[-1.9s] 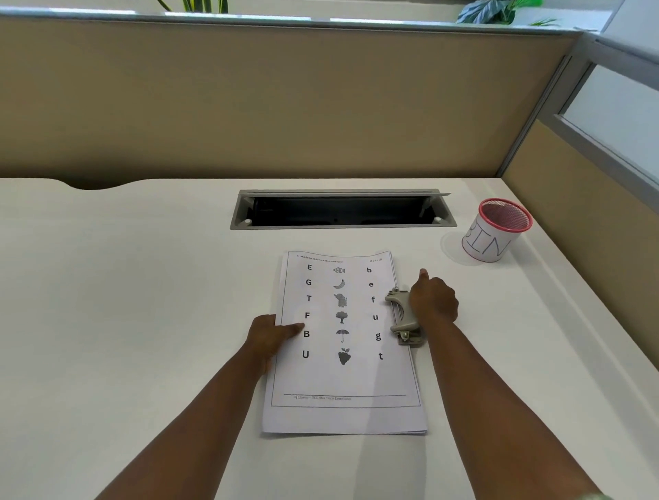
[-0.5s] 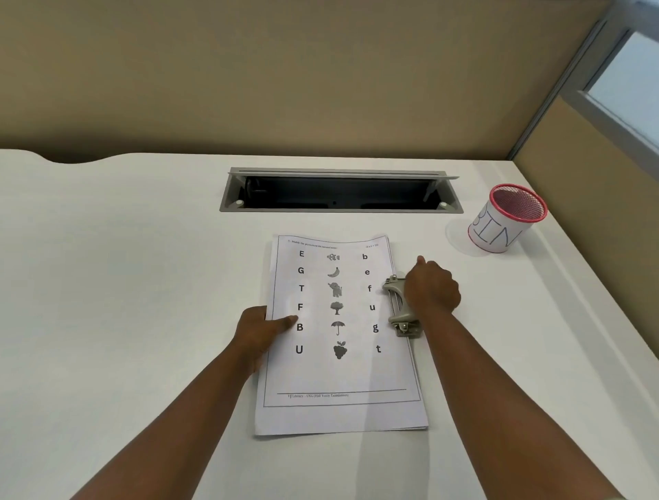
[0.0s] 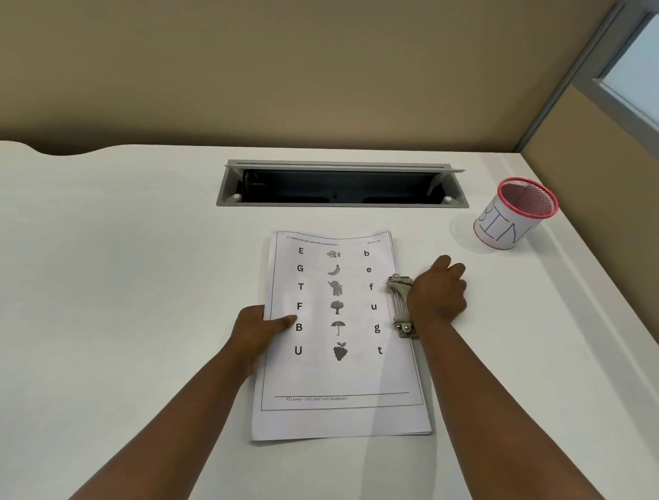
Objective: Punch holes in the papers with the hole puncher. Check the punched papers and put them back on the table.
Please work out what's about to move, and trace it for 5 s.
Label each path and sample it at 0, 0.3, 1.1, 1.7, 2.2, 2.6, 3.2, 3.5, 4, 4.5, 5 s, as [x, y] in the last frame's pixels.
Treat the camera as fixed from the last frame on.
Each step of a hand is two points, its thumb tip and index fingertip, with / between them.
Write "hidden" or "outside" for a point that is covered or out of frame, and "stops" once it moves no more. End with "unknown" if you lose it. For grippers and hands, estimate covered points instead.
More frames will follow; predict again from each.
stack of printed worksheets: [339, 330] [339, 330] [339, 327] [338, 327] [337, 326] [335, 311] [337, 297] [337, 263] [327, 247] [323, 242] [289, 212]
gray metal hole puncher: [404, 305] [407, 306] [417, 306] [445, 309] [448, 311] [454, 328] stops
left hand: [296, 320]/[291, 315] [298, 320]/[292, 317] [296, 321]/[290, 315] [296, 320]/[290, 313] [295, 320]/[290, 311] [288, 312]/[288, 305] [290, 294]/[289, 288] [285, 261]/[285, 254] [277, 264]/[269, 241] [269, 254]/[265, 248] [256, 241]/[249, 235]
right hand: [433, 282]/[441, 270] [429, 256]/[441, 267] [411, 278]/[415, 282] [441, 280]/[445, 277] [444, 282]/[450, 280] [430, 272]/[428, 270] [394, 293]/[389, 294] [400, 276]/[395, 267] [384, 268]/[385, 255] [373, 270]/[375, 254] [356, 301]/[355, 296]

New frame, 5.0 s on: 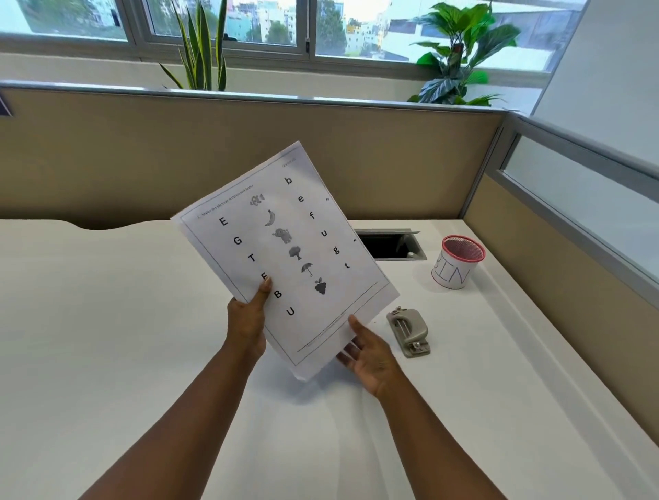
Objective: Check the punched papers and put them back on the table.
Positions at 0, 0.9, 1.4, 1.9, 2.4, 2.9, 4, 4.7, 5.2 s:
stack of printed worksheets: [293, 258] [291, 283] [293, 286] [293, 282] [291, 264] [310, 277] [301, 275] [283, 253] [285, 259]
left hand: [271, 278]/[266, 274] [227, 286]/[225, 278] [246, 312]/[242, 301] [238, 304]/[242, 298] [246, 298]/[246, 287] [271, 315]/[269, 303] [265, 291]/[268, 285] [254, 278]/[256, 271] [271, 290]/[265, 280]
right hand: [343, 319]/[342, 321] [355, 301]/[359, 297] [342, 319]/[348, 312] [344, 315]/[353, 308] [327, 316]/[328, 328] [337, 299]/[337, 292] [333, 304]/[338, 297] [341, 296]/[365, 282] [320, 317]/[326, 308]

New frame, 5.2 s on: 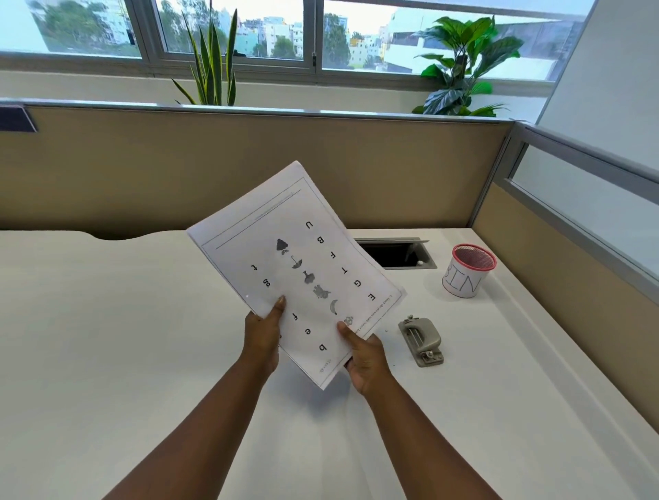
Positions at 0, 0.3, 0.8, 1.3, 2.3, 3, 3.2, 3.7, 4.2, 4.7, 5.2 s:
stack of printed worksheets: [299, 268] [305, 280] [290, 291] [292, 301] [309, 282] [321, 294] [318, 297] [305, 289] [254, 282] [185, 278] [184, 281]
left hand: [285, 299]/[279, 289] [223, 277]/[230, 269] [240, 301]/[229, 283] [247, 318]/[236, 298] [270, 323]/[262, 311] [222, 301]/[244, 294] [251, 317]/[260, 313] [249, 324]/[256, 313] [195, 317]/[196, 307] [125, 311]/[116, 305] [131, 304]/[126, 302]
right hand: [333, 325]/[339, 316] [358, 314]/[365, 310] [352, 315]/[356, 309] [349, 327]/[356, 319] [327, 327]/[326, 329] [351, 324]/[351, 316] [352, 323]/[353, 315] [355, 328]/[353, 329] [303, 322]/[304, 334] [233, 311]/[229, 319] [220, 307]/[224, 304]

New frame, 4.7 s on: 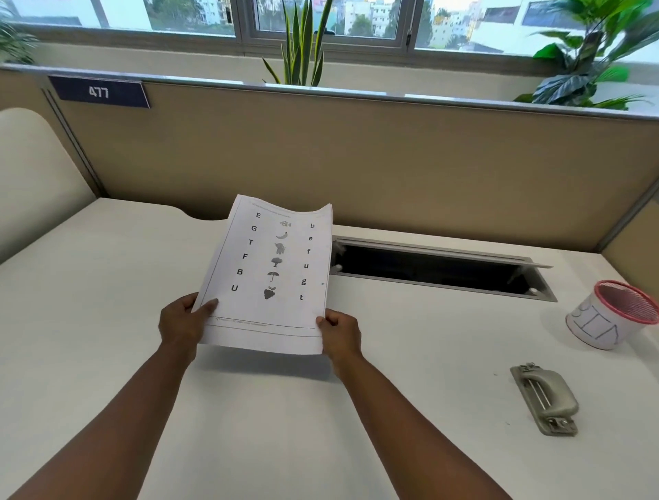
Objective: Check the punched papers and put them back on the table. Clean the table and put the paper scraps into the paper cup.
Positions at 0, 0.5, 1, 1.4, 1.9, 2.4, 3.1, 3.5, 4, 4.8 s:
gray metal hole puncher: [547, 398] [547, 398] [547, 398] [547, 398] [547, 398] [547, 398] [542, 397] [556, 399] [552, 399] [568, 399]
left hand: [216, 302]/[207, 293] [218, 291]/[213, 288] [228, 288]/[223, 283] [227, 288]/[221, 276] [228, 296]/[227, 277] [312, 322]/[310, 298] [414, 408]/[393, 353] [435, 413]/[407, 349] [438, 416]/[410, 346] [440, 418]/[412, 344]
right hand: [321, 320]/[315, 327] [303, 309]/[306, 305] [310, 305]/[312, 312] [309, 303]/[312, 293] [312, 301]/[317, 289] [388, 313]/[376, 308] [560, 393]/[557, 407] [569, 393]/[566, 400] [561, 393]/[558, 406] [511, 382]/[488, 359]

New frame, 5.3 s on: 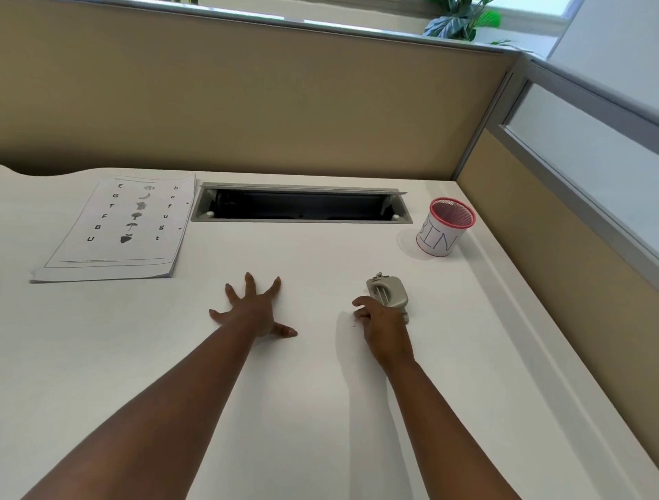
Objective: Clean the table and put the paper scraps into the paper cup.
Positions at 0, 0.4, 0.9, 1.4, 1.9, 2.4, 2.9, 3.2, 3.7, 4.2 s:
left hand: [298, 334]/[278, 276] [300, 334]/[279, 276] [299, 334]/[278, 276] [299, 334]/[278, 276] [300, 334]/[279, 276] [299, 335]/[278, 277] [342, 279]/[333, 258] [412, 242]/[417, 221] [434, 247]/[450, 213] [437, 244]/[451, 212]
right hand: [371, 318]/[355, 304] [364, 324]/[357, 309] [361, 321]/[349, 314] [363, 314]/[352, 307] [368, 287]/[378, 283] [377, 284]/[385, 280] [418, 259]/[423, 253] [462, 227]/[461, 220] [467, 209]/[461, 206] [466, 205]/[460, 202]

